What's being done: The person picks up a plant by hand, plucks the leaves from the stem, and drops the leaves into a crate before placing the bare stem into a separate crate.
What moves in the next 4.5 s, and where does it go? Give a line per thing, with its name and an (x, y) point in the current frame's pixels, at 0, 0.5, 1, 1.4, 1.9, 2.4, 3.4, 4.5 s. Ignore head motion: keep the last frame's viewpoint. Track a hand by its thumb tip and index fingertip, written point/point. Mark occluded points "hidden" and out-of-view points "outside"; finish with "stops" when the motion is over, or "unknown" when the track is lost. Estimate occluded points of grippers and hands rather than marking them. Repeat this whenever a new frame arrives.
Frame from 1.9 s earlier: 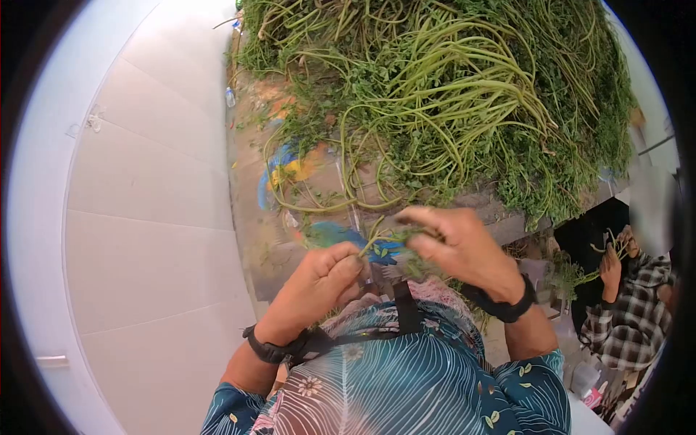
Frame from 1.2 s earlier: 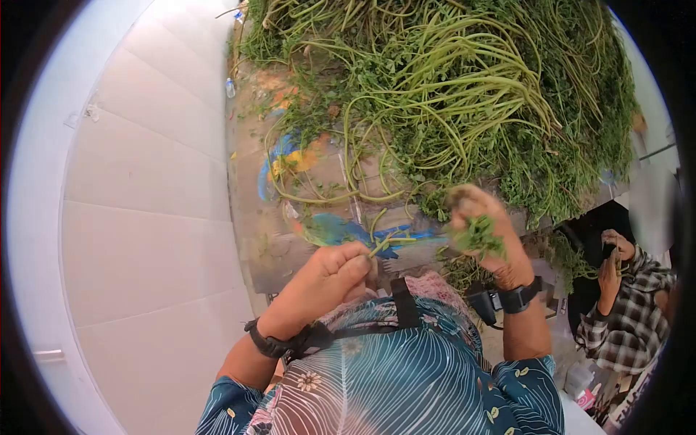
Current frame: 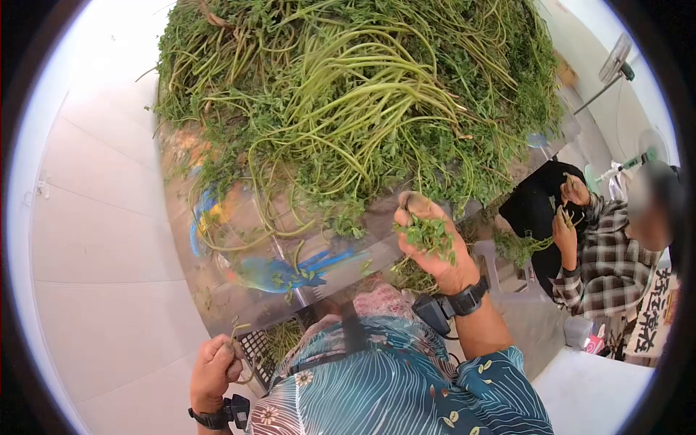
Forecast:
long thick branching plant stem: (223, 253) (223, 253) (223, 253) (223, 253) (223, 253) (228, 240) (115, 379) (134, 323)
handful of plucked green leaves: (428, 236) (412, 253) (383, 277) (348, 276) (324, 290) (347, 294) (169, 277) hidden
left hand: (230, 344)/(236, 357) (241, 351)/(245, 356) (246, 360)/(253, 366) (217, 357)/(226, 359) (234, 357)/(231, 355) (236, 258)/(234, 243) (104, 378)/(102, 371) (108, 335)/(117, 322)
right hand: (414, 203)/(407, 199) (401, 219)/(391, 211) (365, 250)/(359, 237) (325, 249)/(319, 242) (300, 262)/(297, 258) (325, 258)/(321, 258) (148, 256)/(147, 257) (156, 317)/(139, 307)

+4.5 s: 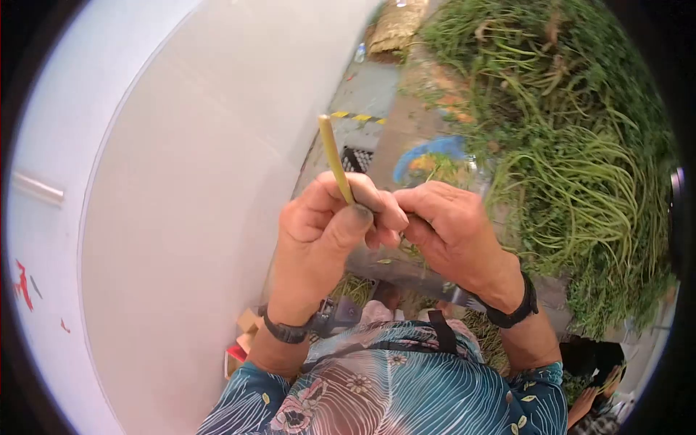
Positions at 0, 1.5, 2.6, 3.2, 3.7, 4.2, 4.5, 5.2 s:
long thick branching plant stem: (364, 209) (505, 201) (453, 234) (437, 226) (479, 217) (470, 230) (454, 235) (440, 198)
left hand: (356, 203)/(370, 195) (555, 213)/(545, 230) (514, 228)/(505, 245) (466, 174)/(475, 195) (537, 200)/(532, 189) (502, 256)/(497, 249) (496, 265)/(493, 258) (483, 212)/(475, 209)
right hand: (400, 226)/(397, 202) (537, 260)/(530, 252) (525, 275)/(525, 270) (568, 264)/(560, 265) (522, 274)/(527, 265) (518, 281)/(518, 272) (522, 274)/(525, 264) (565, 255)/(556, 258)

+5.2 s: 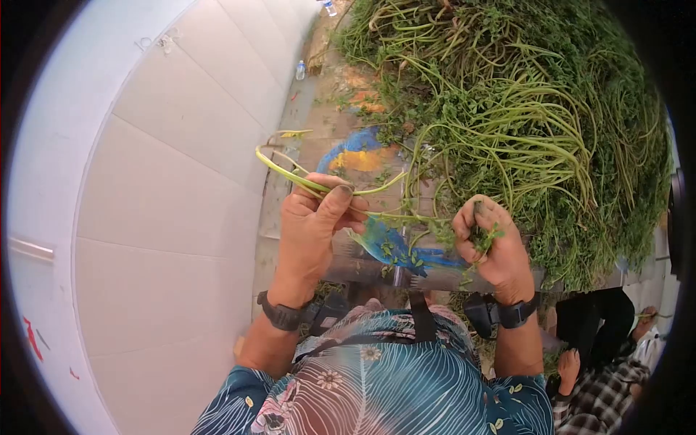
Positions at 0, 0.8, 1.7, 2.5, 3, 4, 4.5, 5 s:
long thick branching plant stem: (315, 187) (324, 210) (317, 184) (240, 254) (226, 289) (255, 260) (296, 236) (240, 231)
handful of plucked green leaves: (482, 237) (424, 250) hidden (413, 193) (274, 163) hidden hidden hidden
left hand: (344, 186)/(345, 187) (384, 205)/(385, 197) (352, 183)/(360, 179) (264, 262)/(269, 262) (244, 304)/(249, 302) (272, 289)/(276, 286) (309, 277)/(315, 273) (271, 271)/(276, 269)
right hand: (477, 208)/(467, 213) (421, 214)/(409, 206) (426, 231)/(426, 220) (409, 168)/(402, 169) (263, 149)/(262, 149) (281, 220)/(285, 220) (305, 227)/(306, 223) (389, 280)/(379, 272)

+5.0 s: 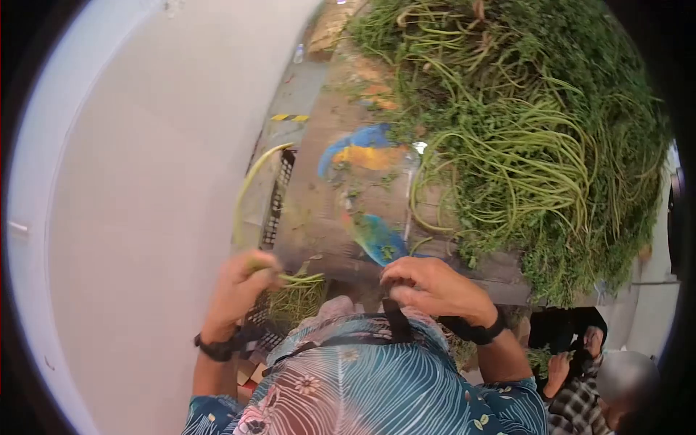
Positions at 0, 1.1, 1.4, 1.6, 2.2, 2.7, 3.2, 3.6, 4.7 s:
curved forked plant stem: (416, 183) (392, 183) (392, 183) (391, 170) (369, 137) (393, 206) (388, 214) (388, 213) (370, 188)
left hand: (272, 270)/(277, 269) (357, 218)/(373, 215) (384, 205)/(394, 202) (375, 188)/(384, 184) (368, 171)/(365, 159) (388, 219)/(388, 203) (378, 236)/(381, 216) (376, 234)/(377, 221) (360, 202)/(365, 197)
right hand: (400, 289)/(390, 280) (405, 260)/(403, 243) (420, 258)/(421, 224) (489, 174)/(497, 153) (499, 175)/(489, 164) (428, 222)/(430, 210) (414, 222)/(409, 209) (400, 230)/(394, 220) (405, 259)/(399, 249)

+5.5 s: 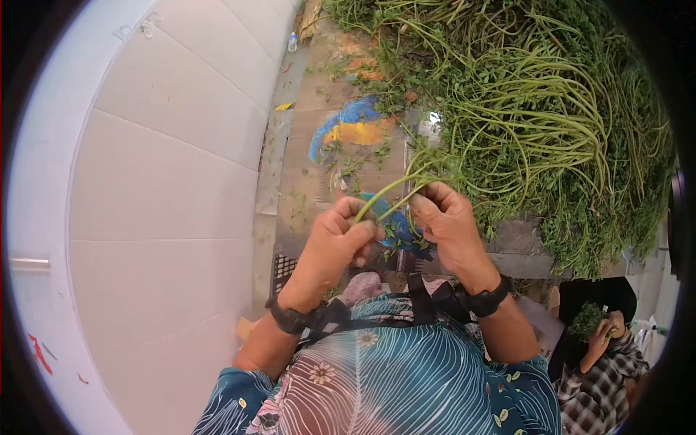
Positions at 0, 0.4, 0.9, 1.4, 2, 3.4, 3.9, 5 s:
curved forked plant stem: (386, 192) (393, 206) (394, 202) (393, 204) (390, 211) (384, 206) (400, 221) (432, 245)
left hand: (373, 221)/(371, 213) (381, 214)/(379, 211) (388, 227)/(391, 219) (384, 234)/(388, 228) (377, 236)/(382, 231) (385, 228)/(383, 227) (396, 243)/(385, 248) (418, 270)/(413, 266)
right hand: (418, 197)/(407, 193) (411, 224)/(408, 220) (432, 217)/(425, 206) (445, 217)/(435, 215) (434, 245)/(432, 234) (475, 206)/(473, 198) (439, 244)/(440, 230) (441, 252)/(431, 246)

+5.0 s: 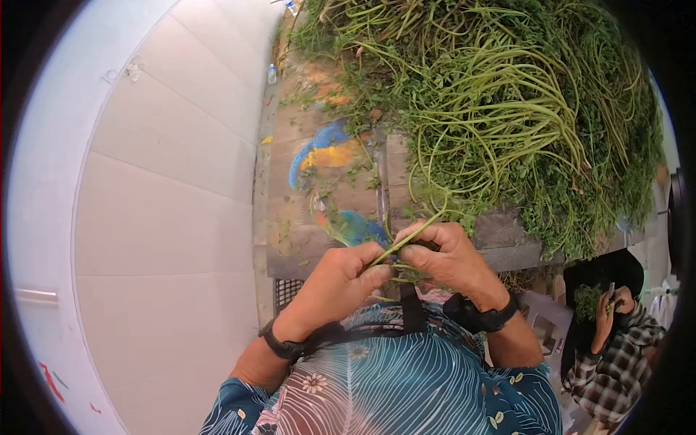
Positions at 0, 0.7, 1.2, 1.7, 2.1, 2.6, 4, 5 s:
curved forked plant stem: (397, 247) (390, 245) (386, 254) (382, 264) (381, 272) (374, 263) (349, 263) (356, 275)
small handful of plucked green leaves: hidden (444, 258) (434, 267) (449, 262) (483, 231) (430, 261) (393, 291) hidden
left hand: (386, 271)/(383, 270) (376, 261)/(373, 283) (371, 271)/(367, 292) (359, 280)/(358, 298) (358, 285)/(360, 293) (347, 281)/(348, 278) (360, 274)/(358, 255) (360, 281)/(357, 272)
right hand: (405, 252)/(396, 248) (433, 236)/(421, 220) (420, 245)/(415, 236) (417, 261)/(407, 260) (479, 213)/(467, 208) (436, 259)/(436, 250) (371, 273)/(356, 260) (405, 234)/(401, 225)

